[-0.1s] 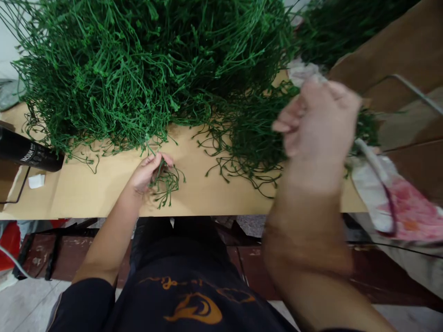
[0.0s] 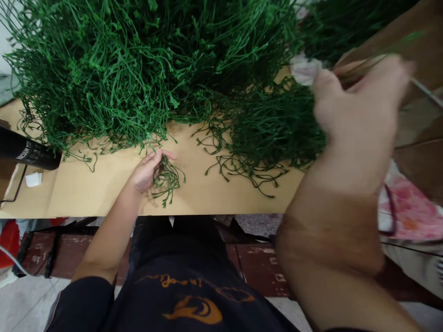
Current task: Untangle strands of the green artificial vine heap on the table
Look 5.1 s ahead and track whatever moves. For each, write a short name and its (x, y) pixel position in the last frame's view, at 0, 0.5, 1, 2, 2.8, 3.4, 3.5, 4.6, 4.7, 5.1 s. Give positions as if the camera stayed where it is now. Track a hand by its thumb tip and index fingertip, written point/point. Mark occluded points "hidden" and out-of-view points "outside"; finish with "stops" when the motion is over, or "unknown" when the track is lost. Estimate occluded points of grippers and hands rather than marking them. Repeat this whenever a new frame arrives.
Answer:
small bunch of green vine strands: (166, 179) (162, 185) (164, 180) (161, 187) (161, 174) (161, 177) (161, 177) (161, 177) (161, 177) (149, 167)
left hand: (160, 148)/(167, 161) (166, 151)/(167, 150) (164, 152)/(170, 156) (176, 163)/(172, 177) (157, 144)/(163, 155) (161, 148)/(164, 156) (161, 147)/(164, 156) (160, 148)/(163, 158) (161, 147)/(163, 158) (137, 138)/(144, 151)
right hand: (321, 78)/(329, 82) (159, 165)/(171, 167) (168, 158)/(176, 169) (179, 139)/(186, 156) (256, 105)/(260, 102) (165, 161)/(171, 169) (168, 159)/(174, 169) (166, 164)/(169, 170) (165, 163)/(172, 172) (160, 182)/(175, 195)

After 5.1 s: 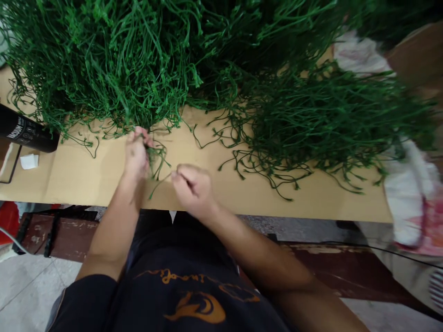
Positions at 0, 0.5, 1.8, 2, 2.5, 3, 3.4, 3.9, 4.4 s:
small bunch of green vine strands: (155, 155) (163, 163) (146, 165) (140, 163) (143, 161) (143, 158) (136, 156) (140, 159) (145, 157)
left hand: (144, 120)/(151, 137) (162, 127)/(166, 137) (140, 127)/(141, 137) (135, 126)/(134, 138) (133, 122)/(134, 136) (128, 118)/(135, 128) (122, 123)/(126, 130) (128, 119)/(134, 130) (131, 121)/(136, 131)
right hand: (169, 173)/(186, 189) (235, 112)/(244, 98) (243, 110)/(238, 130) (286, 90)/(296, 78) (254, 89)/(247, 90) (159, 161)/(164, 170) (156, 191)/(158, 201) (243, 131)/(271, 94) (155, 161)/(158, 171)

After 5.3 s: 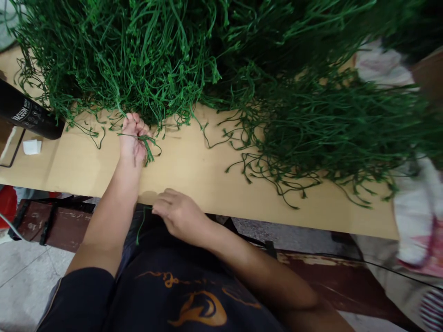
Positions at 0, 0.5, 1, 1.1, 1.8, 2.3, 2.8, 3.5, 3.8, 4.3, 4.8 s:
small bunch of green vine strands: (146, 145) (150, 150) (150, 149) (152, 150) (152, 151) (156, 148) (160, 151) (160, 152) (160, 152) (159, 154) (153, 146)
single green vine strand: hidden hidden hidden hidden hidden hidden hidden hidden hidden (169, 149) (132, 223)
left hand: (132, 109)/(136, 122) (142, 108)/(146, 123) (139, 111)/(145, 121) (140, 112)/(145, 122) (144, 108)/(149, 119) (143, 106)/(149, 118) (152, 107)/(156, 119) (154, 109)/(157, 117) (155, 109)/(157, 119) (148, 109)/(154, 116) (138, 111)/(143, 120)
right hand: (163, 203)/(159, 213) (182, 165)/(183, 140) (160, 157)/(165, 166) (161, 162)/(166, 172) (216, 144)/(228, 113) (168, 152)/(161, 142) (168, 141)/(161, 137) (167, 147)/(165, 148) (165, 156)/(163, 147) (165, 147)/(154, 143) (139, 212)/(142, 219)

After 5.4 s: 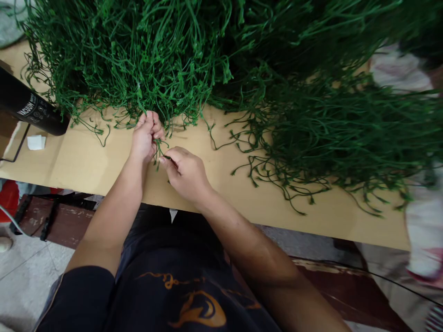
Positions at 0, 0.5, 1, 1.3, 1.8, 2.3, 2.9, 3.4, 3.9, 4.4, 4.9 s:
small bunch of green vine strands: (159, 150) (155, 142) (157, 145) (157, 145) (156, 140) (173, 149) (171, 170) (127, 214) (124, 211) stops
single green vine strand: (163, 157) (130, 208) hidden hidden hidden hidden hidden hidden hidden hidden hidden
single green vine strand: hidden hidden hidden (163, 151) (169, 169) hidden hidden hidden hidden hidden hidden
left hand: (149, 109)/(155, 115) (137, 108)/(142, 118) (145, 108)/(150, 118) (150, 105)/(155, 117) (149, 108)/(150, 121) (182, 151)/(176, 162) (169, 181)/(165, 192) (124, 220)/(115, 233) (99, 209)/(96, 214) (89, 81)/(87, 78) outside
right hand: (158, 158)/(162, 168) (145, 227)/(144, 233) (227, 134)/(239, 115) (164, 156)/(165, 162) (189, 169)/(189, 179) (168, 152)/(167, 151) (178, 125)/(165, 150) (159, 178)/(161, 174) (166, 184)/(166, 186) (165, 183)/(165, 187) (168, 183)/(168, 189)

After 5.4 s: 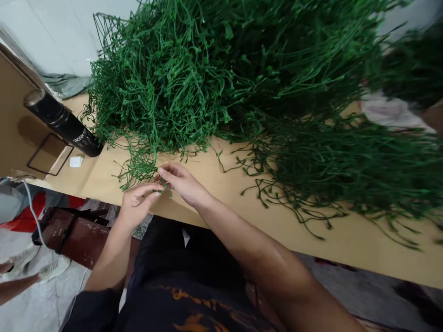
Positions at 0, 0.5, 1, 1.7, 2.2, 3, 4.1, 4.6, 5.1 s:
tangled sprig of green vine strands: (144, 170) (170, 172) (242, 183) (220, 188) (210, 185) (207, 176) (200, 165) (204, 164) (201, 172)
loose clump of green vine strands: (135, 164) (148, 156) (133, 147) (141, 155) stops
left hand: (159, 193)/(163, 190) (164, 183)/(167, 174) (144, 166)/(143, 162) (223, 190)/(217, 175) (200, 164)/(205, 164) (210, 162)/(206, 165) (190, 153)/(200, 152) (193, 154)/(203, 157) (195, 162)/(198, 161)
right hand: (153, 168)/(158, 174) (184, 167)/(186, 177) (266, 166)/(265, 187) (239, 166)/(225, 183) (220, 185)/(219, 180) (229, 186)/(224, 183) (217, 212)/(207, 216) (206, 184)/(204, 174) (201, 193)/(202, 203)

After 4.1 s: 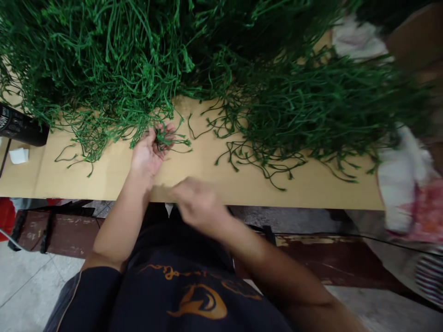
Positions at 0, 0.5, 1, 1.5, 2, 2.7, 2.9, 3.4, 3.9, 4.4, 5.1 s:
tangled sprig of green vine strands: (165, 138) (169, 136) (166, 147) (161, 134) (164, 136) (163, 143) (153, 139) (163, 139) stops
left hand: (151, 126)/(163, 123) (155, 126)/(166, 128) (159, 135)/(162, 134) (147, 125)/(158, 121) (154, 125)/(165, 123) (154, 129)/(163, 129) (146, 125)/(154, 125) (152, 123)/(161, 120) (152, 123)/(165, 121) (152, 125)/(163, 126) (153, 125)/(166, 125)
right hand: (185, 189)/(177, 194) (172, 160)/(169, 149) (168, 171)/(170, 181) (190, 182)/(184, 190) (169, 153)/(165, 145) (166, 162)/(165, 168) (157, 199)/(161, 207) (205, 151)/(204, 158) (206, 135)/(211, 121) (165, 156)/(166, 160) (238, 110)/(255, 90)

